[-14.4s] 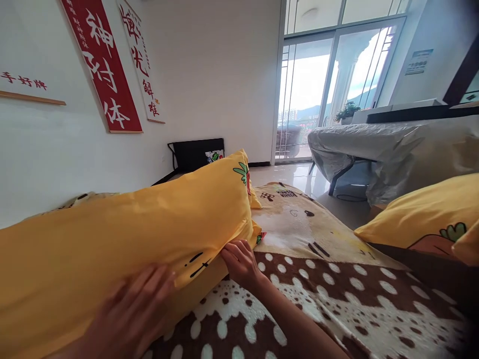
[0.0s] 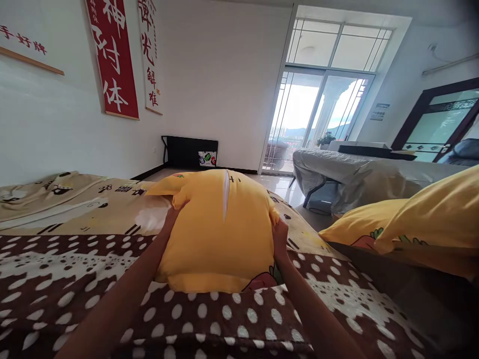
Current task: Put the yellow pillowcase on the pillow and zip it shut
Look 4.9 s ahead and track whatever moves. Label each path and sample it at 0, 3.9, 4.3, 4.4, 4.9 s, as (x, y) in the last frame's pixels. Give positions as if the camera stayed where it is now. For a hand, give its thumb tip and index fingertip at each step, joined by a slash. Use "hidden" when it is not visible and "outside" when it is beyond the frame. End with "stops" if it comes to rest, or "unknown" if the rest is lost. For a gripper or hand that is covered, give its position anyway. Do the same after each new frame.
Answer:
pillow in yellow carrot-print pillowcase: (221, 231) (209, 239) (197, 226) (199, 227) (201, 226)
left hand: (193, 202)/(192, 201) (211, 184)/(211, 186) (258, 235)/(256, 229) stops

